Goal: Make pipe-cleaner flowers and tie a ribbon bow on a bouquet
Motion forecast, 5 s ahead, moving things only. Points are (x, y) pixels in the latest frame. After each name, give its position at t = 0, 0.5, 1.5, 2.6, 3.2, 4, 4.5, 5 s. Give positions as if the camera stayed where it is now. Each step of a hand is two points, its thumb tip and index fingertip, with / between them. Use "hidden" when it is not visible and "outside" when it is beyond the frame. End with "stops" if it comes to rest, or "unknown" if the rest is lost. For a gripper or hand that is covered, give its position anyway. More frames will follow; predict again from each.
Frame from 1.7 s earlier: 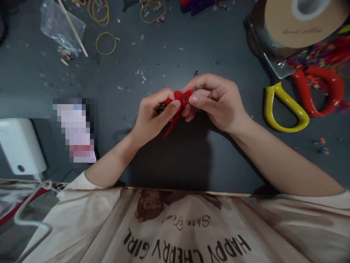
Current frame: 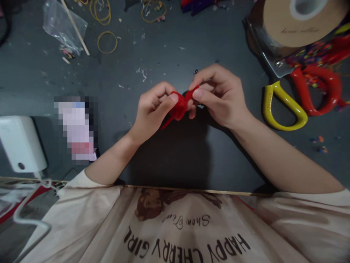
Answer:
red pipe-cleaner flower: (180, 104) (181, 95) (179, 105) (182, 103) (182, 103) (180, 108) (181, 105) (179, 104)
left hand: (179, 92)/(176, 104) (190, 99)/(183, 109) (182, 102)/(181, 118) (189, 106)/(182, 117) (186, 100)/(180, 117) (180, 94)/(171, 106) (180, 94)/(173, 103) (177, 94)/(174, 101)
right hand: (192, 92)/(192, 90) (188, 91)/(188, 91) (188, 105)/(182, 104) (180, 106)/(187, 106) (180, 111)/(187, 108) (181, 102)/(186, 109) (183, 97)/(187, 104) (182, 108)/(179, 101)

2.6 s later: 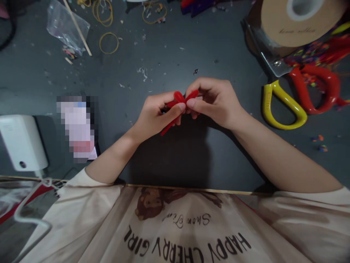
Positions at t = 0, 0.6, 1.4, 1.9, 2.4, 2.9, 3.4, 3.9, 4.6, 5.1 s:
red pipe-cleaner flower: (183, 101) (182, 101) (180, 106) (181, 103) (179, 102) (180, 102) (180, 101) (183, 97) (183, 98) (178, 112)
left hand: (189, 104)/(182, 115) (186, 98)/(181, 115) (181, 92)/(171, 105) (180, 92)/(174, 101) (177, 92)/(174, 99) (177, 92)/(174, 99) (177, 92)/(174, 100) (187, 100)/(180, 104) (184, 102)/(181, 111) (186, 112)/(171, 121)
right hand: (181, 104)/(188, 104) (180, 109)/(187, 106) (181, 101)/(187, 108) (184, 95)/(187, 103) (183, 106)/(180, 99) (182, 106)/(183, 96) (183, 106)/(182, 98) (180, 103)/(186, 95) (180, 102)/(187, 102) (181, 116)/(180, 118)

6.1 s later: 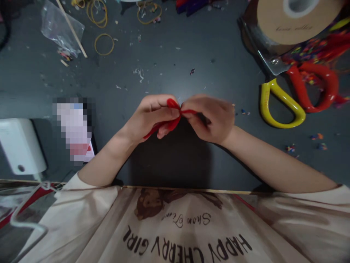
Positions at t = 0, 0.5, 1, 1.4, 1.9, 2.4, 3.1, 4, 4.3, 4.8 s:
red pipe-cleaner flower: (176, 113) (171, 96) (181, 104) (177, 102) (177, 99) (178, 101) (177, 106) (182, 97) stops
left hand: (186, 112)/(172, 122) (172, 96)/(170, 108) (178, 112)/(176, 117) (178, 105)/(175, 114) (182, 101)/(178, 112) (181, 101)/(179, 112) (180, 107)/(174, 117) (180, 102)/(171, 116) (180, 101)/(173, 115) (186, 112)/(186, 115)
right hand: (186, 112)/(179, 116) (182, 89)/(184, 100) (180, 93)/(184, 105) (186, 92)/(185, 105) (184, 89)/(185, 100) (181, 91)/(184, 101) (177, 99)/(182, 104) (176, 96)/(185, 99) (183, 89)/(189, 101) (181, 93)/(190, 103)

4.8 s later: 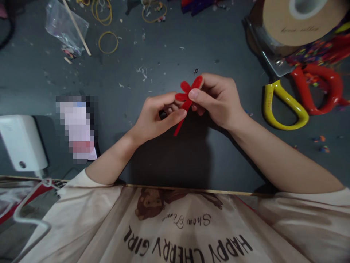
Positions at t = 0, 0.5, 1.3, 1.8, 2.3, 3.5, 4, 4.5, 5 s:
red pipe-cleaner flower: (188, 96) (182, 96) (181, 98) (176, 100) (177, 100) (182, 106) (185, 107) stops
left hand: (190, 111)/(189, 114) (185, 98)/(179, 108) (184, 98)/(181, 100) (185, 95)/(179, 100) (178, 90)/(175, 99) (188, 104)/(176, 119) (193, 107)/(179, 121) (193, 106)/(178, 122) (193, 107)/(179, 119)
right hand: (186, 92)/(194, 102) (178, 104)/(186, 108) (177, 110)/(186, 110) (177, 113)/(183, 115) (181, 99)/(188, 106) (187, 97)/(192, 100) (191, 96)/(188, 99) (187, 98)/(189, 100) (191, 95)/(190, 102)

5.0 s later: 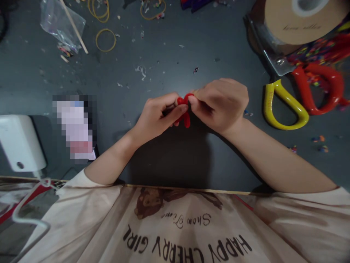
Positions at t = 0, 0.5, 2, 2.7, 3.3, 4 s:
red pipe-cleaner flower: (184, 107) (182, 99) (177, 104) (178, 102) (181, 99) (180, 111)
left hand: (192, 108)/(179, 119) (184, 97)/(173, 109) (182, 98)/(170, 112) (176, 90)/(173, 102) (186, 99)/(185, 109) (189, 109)/(177, 121)
right hand: (190, 96)/(189, 102) (194, 83)/(185, 85) (185, 102)/(181, 100) (187, 97)/(186, 94) (189, 92)/(189, 91) (187, 110)/(180, 117)

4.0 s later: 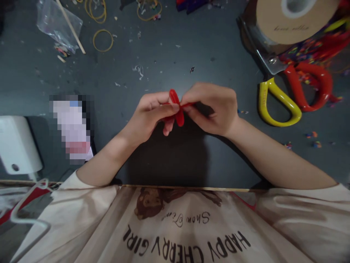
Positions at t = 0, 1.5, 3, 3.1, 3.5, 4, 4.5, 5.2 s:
red pipe-cleaner flower: (178, 108) (175, 100) (181, 94) (183, 94) (184, 95) (190, 97) (168, 85) (174, 98)
bundle of blue and pink pipe cleaners: (192, 4) (192, 4) (192, 4) (192, 4) (192, 4) (192, 4) (192, 4) (178, 22)
left hand: (187, 106)/(175, 119) (176, 99)/(171, 112) (175, 91)/(176, 108) (176, 92)/(178, 109) (171, 104)/(175, 113) (179, 96)/(181, 107) (167, 80)/(172, 91) (173, 90)/(175, 106)
right hand: (184, 107)/(178, 115) (181, 88)/(185, 102) (180, 92)/(187, 97) (182, 88)/(188, 96) (183, 91)/(187, 95) (187, 93)/(187, 99) (180, 74)/(178, 65) (176, 23)/(167, 30)

